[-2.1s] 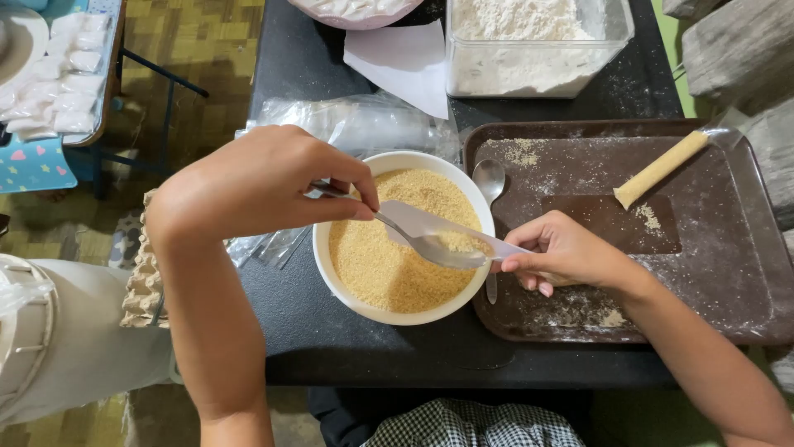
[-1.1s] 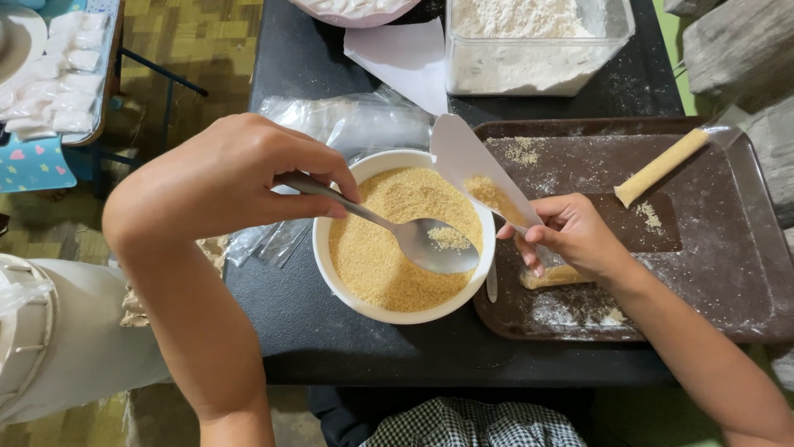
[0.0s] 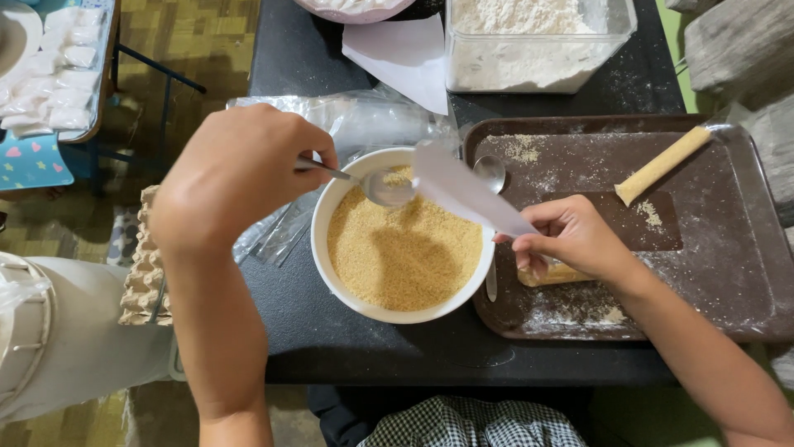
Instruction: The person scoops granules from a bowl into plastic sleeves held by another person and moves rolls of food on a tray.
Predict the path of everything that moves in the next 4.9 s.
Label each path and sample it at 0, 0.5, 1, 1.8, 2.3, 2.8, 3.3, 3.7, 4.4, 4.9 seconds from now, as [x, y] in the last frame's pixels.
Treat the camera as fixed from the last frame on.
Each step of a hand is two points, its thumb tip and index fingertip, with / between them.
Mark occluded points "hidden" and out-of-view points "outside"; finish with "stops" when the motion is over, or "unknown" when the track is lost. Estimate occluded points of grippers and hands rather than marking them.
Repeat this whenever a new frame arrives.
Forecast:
large metal spoon: [357, 180] [393, 209] [388, 233] [411, 232] [408, 230] [411, 212] [399, 234] [362, 180] [394, 223] [401, 233]
white paper funnel: [466, 195] [457, 196] [455, 202] [448, 229] [447, 226] [456, 209] [508, 158] [492, 164] [463, 184] [454, 203]
left hand: [319, 170]/[324, 179] [361, 196]/[358, 208] [348, 212]/[358, 215] [365, 205]/[371, 213] [359, 196]/[367, 207] [357, 184]/[362, 189] [344, 201]/[359, 207] [330, 171]/[329, 176] [363, 207]/[369, 211] [359, 211]/[367, 214]
right hand: [512, 250]/[498, 240] [508, 245]/[496, 240] [502, 247]/[492, 227] [499, 267]/[492, 260] [501, 264]/[495, 258] [507, 255]/[500, 255] [532, 229]/[504, 221] [518, 239]/[500, 223] [507, 244]/[496, 230] [501, 259]/[495, 247]

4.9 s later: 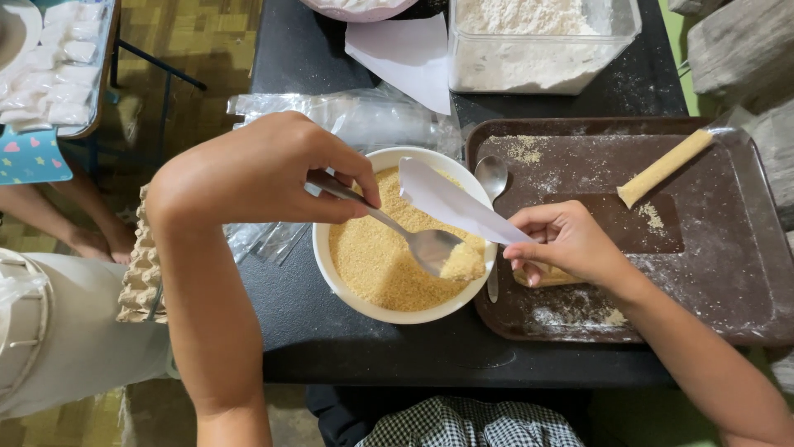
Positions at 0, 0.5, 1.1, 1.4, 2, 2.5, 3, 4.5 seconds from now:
large metal spoon: [404, 233] [415, 225] [413, 220] [410, 211] [392, 217] [390, 217] [387, 213] [380, 208]
white paper funnel: [457, 204] [452, 215] [453, 210] [468, 185] [499, 171] [532, 157] [584, 133] outside
plastic sleeve full of granules: [546, 277] [554, 278] [553, 277] [547, 274] [542, 273] [545, 273] [561, 263] [696, 176]
left hand: [362, 211]/[370, 214] [370, 201]/[384, 206] [367, 198]/[381, 198] [363, 194]/[375, 189] [343, 204]/[356, 196] [336, 205]/[350, 197] [336, 201]/[350, 193] [339, 195]/[356, 186]
right hand: [503, 260]/[498, 249] [503, 267]/[493, 253] [505, 264]/[499, 256] [507, 250]/[503, 241] [518, 244]/[502, 222] [523, 239]/[506, 225] [542, 226]/[529, 216] outside

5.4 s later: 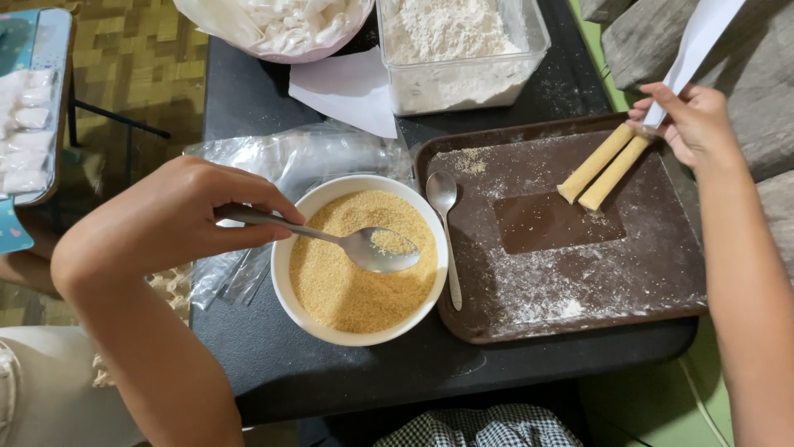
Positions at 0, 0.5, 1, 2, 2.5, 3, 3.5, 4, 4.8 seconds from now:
large metal spoon: [336, 240] [321, 224] [328, 246] [346, 254] stops
white paper funnel: [695, 47] [723, 34] [720, 18] [426, 158] [465, 145] [469, 133] [479, 127] [554, 106] [507, 118]
clear empty plastic sleeve: hidden hidden hidden hidden hidden [400, 148] [404, 134] [494, 136] [487, 217]
left hand: [282, 239]/[296, 228] [285, 228]/[289, 220] [303, 238]/[311, 239] [270, 159]/[279, 151] [332, 143]/[338, 137] [393, 140]/[402, 132] [411, 102]/[404, 98] [486, 116]/[486, 108] [466, 118]/[474, 102]
right hand: [654, 85]/[648, 97] [668, 73]/[674, 67] [667, 53]/[667, 46] [467, 194]/[459, 213] [482, 187]/[484, 200] [486, 183]/[492, 195] [487, 193]/[487, 198] [506, 204]/[492, 161] [505, 200]/[496, 190]

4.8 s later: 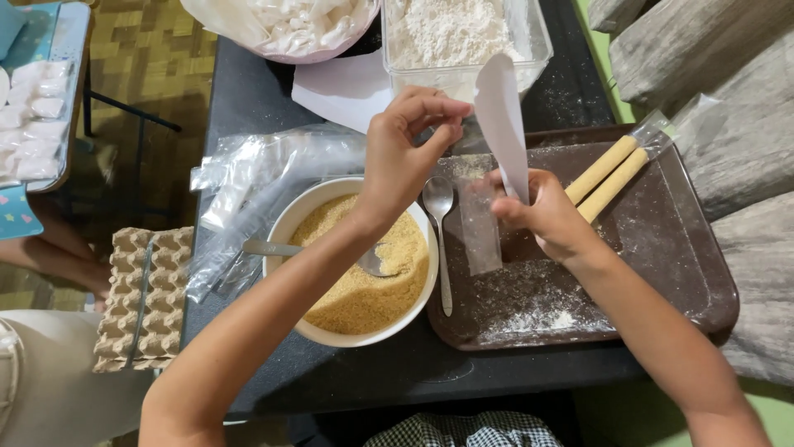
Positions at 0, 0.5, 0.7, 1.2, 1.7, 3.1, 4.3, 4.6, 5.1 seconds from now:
white paper funnel: [502, 127] [510, 191] [510, 228] [396, 134] [554, 259] [441, 199] [381, 154] [388, 164] [372, 168]
clear empty plastic sleeve: [479, 223] [536, 243] [541, 261] [584, 177] [538, 227] [534, 293] [501, 271] [498, 268] [503, 260]
left hand: [460, 125]/[468, 109] [497, 225]/[519, 160] [501, 233]/[549, 228] [457, 160]/[475, 135] [530, 280]/[538, 262] [470, 259]/[487, 248] [453, 196]/[452, 180] [458, 207]/[458, 193] [455, 186]/[431, 191]
right hand: [496, 208]/[491, 197] [513, 223]/[515, 235] [521, 244]/[505, 231] [650, 167]/[654, 136] [568, 239]/[540, 200] [526, 215]/[527, 217] [490, 234]/[495, 217] [501, 224]/[493, 204] [504, 215]/[501, 197]

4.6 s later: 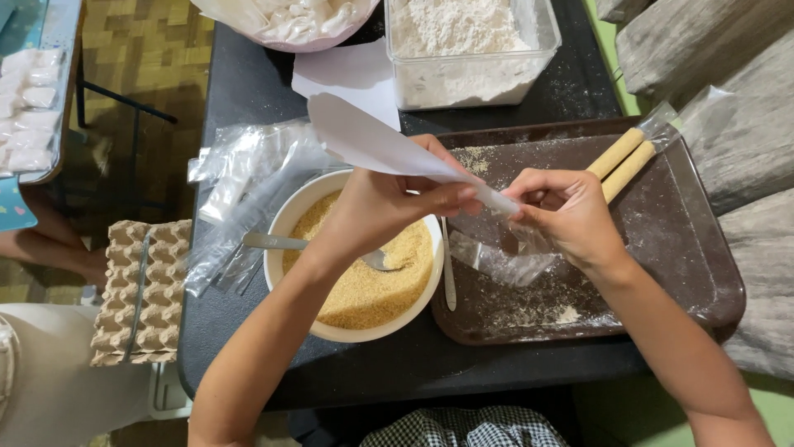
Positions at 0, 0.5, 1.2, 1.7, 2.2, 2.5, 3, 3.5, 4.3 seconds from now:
white paper funnel: [397, 151] [380, 155] [415, 191] [442, 167] [455, 189] [456, 200] [461, 213] [621, 159] [453, 194]
clear empty plastic sleeve: [506, 261] [511, 253] [515, 259] [526, 254] [525, 266] [515, 270] [530, 274] [656, 258] [526, 290]
left hand: [470, 197]/[469, 182] [467, 175]/[441, 180] [475, 219]/[484, 198] [445, 169]/[462, 168] [471, 202]/[480, 194] [467, 208]/[478, 175] [451, 201]/[454, 201] [421, 231]/[449, 181] [301, 238]/[306, 230]
right hand: [510, 216]/[502, 195] [513, 206]/[510, 188] [507, 219]/[492, 199] [509, 220]/[493, 195] [506, 255]/[487, 212] [501, 244]/[488, 246] [498, 258]/[475, 241] [665, 205]/[637, 171] [487, 218]/[473, 241]

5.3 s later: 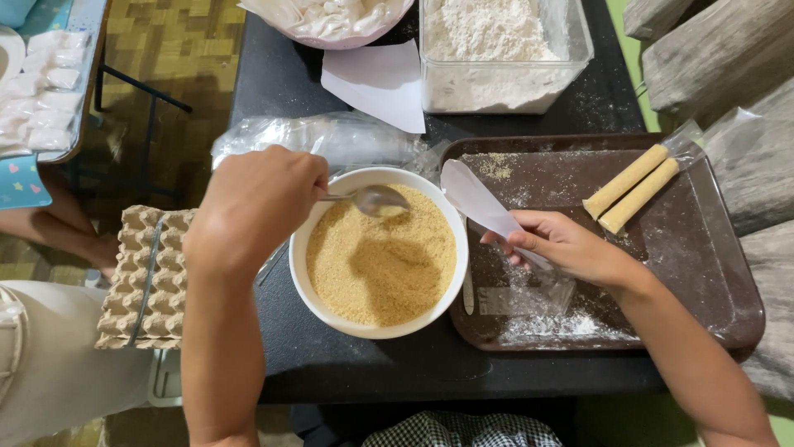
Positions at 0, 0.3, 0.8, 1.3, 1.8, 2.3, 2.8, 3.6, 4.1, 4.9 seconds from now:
large metal spoon: [349, 197] [372, 216] [368, 236] [359, 252] [376, 241] [400, 253] [398, 251] [347, 220] stops
white paper funnel: [484, 205] [473, 222] [468, 227] [455, 225] [452, 248] [449, 256] [450, 252] [507, 202] [542, 187] [550, 185]
clear empty plastic sleeve: [543, 298] [549, 299] [569, 295] [552, 312] [538, 327] [526, 322] [522, 322] [542, 310] [517, 293] [547, 303]
left hand: [310, 197]/[302, 209] [335, 213]/[330, 225] [338, 230]/[338, 234] [323, 242]/[320, 247] [345, 236]/[339, 233] [373, 237]/[373, 245] [368, 239]/[369, 243] [320, 222]/[314, 219] [321, 212]/[310, 215] [327, 214]/[313, 216]
right hand: [506, 233]/[486, 241] [498, 248]/[483, 253] [507, 230]/[483, 251] [496, 257]/[484, 274] [471, 290]/[475, 283] [466, 289]/[458, 278] [466, 286]/[461, 279] [502, 249]/[504, 262] [519, 245]/[523, 260] [533, 247]/[528, 255]

